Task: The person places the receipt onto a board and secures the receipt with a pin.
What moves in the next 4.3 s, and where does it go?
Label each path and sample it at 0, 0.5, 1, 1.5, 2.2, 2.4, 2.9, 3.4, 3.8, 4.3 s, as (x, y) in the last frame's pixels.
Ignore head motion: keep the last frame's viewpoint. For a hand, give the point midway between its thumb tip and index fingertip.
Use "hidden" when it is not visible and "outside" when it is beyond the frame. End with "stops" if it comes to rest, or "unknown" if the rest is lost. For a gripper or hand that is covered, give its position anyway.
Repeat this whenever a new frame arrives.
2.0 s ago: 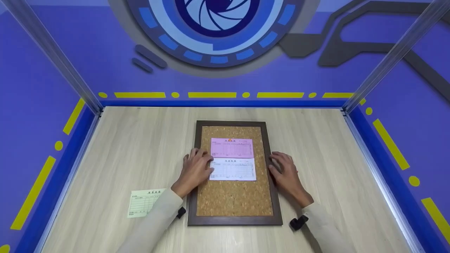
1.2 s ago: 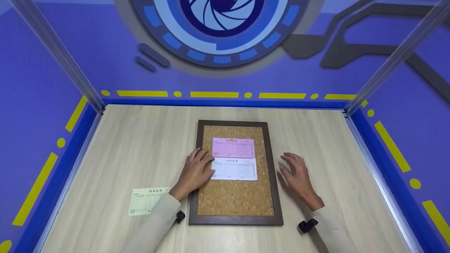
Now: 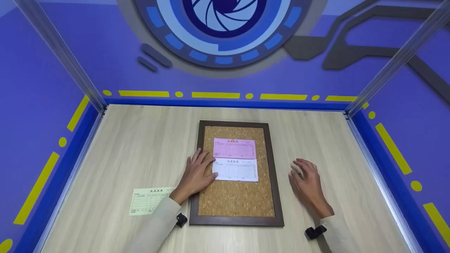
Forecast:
green push pin: hidden hidden (300, 174) (299, 176) hidden hidden hidden hidden (295, 171) (286, 162)
right hand: (295, 169) (298, 172) (300, 176) (300, 180) (300, 179) (301, 179) (300, 180) (300, 178) (298, 173) (288, 167)

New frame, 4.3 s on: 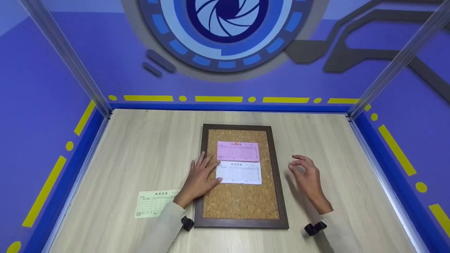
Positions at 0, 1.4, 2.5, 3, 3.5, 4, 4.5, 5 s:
green push pin: (290, 164) (269, 163) (255, 163) (250, 164) (246, 165) (244, 166) (241, 164) (239, 163)
right hand: (292, 169) (271, 167) (258, 166) (253, 166) (249, 168) (247, 168) (245, 167) (243, 166)

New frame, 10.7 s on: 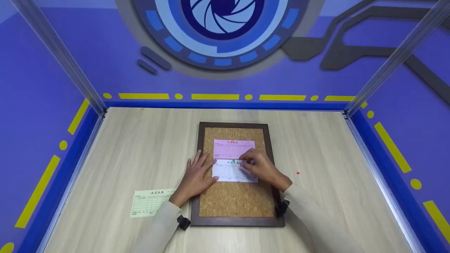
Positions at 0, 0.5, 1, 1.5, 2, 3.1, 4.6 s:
left hand: (219, 171) (220, 171) (220, 171) (219, 171) (219, 171) (219, 172) (194, 173)
right hand: (243, 165) (254, 164) (261, 163) (269, 163) (272, 165) (273, 169) (273, 169)

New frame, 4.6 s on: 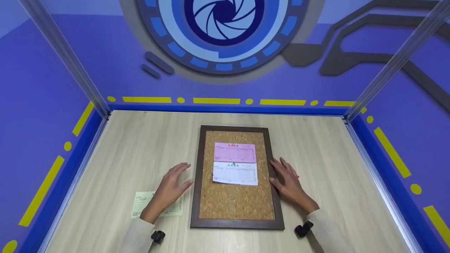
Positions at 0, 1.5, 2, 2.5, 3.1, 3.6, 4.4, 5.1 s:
pale green receipt: (150, 203) (150, 203) (150, 203) (150, 203) (150, 203) (150, 203) (159, 196) (157, 197)
left hand: (194, 175) (168, 188) (156, 193) (148, 196) (141, 197) (141, 198) (140, 202) (138, 197)

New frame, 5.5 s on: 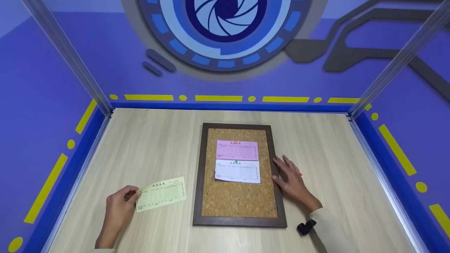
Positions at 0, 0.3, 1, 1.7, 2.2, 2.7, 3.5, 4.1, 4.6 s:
pale green receipt: (161, 194) (162, 193) (161, 192) (161, 189) (161, 188) (165, 184) (176, 181) (182, 179) (189, 179)
left hand: (143, 193) (143, 194) (143, 191) (143, 188) (143, 186) (146, 183) (156, 180) (163, 178) (171, 176)
right hand: (275, 170) (275, 169) (274, 169) (264, 172) (260, 173) (260, 174) (253, 179) (245, 181) (237, 182)

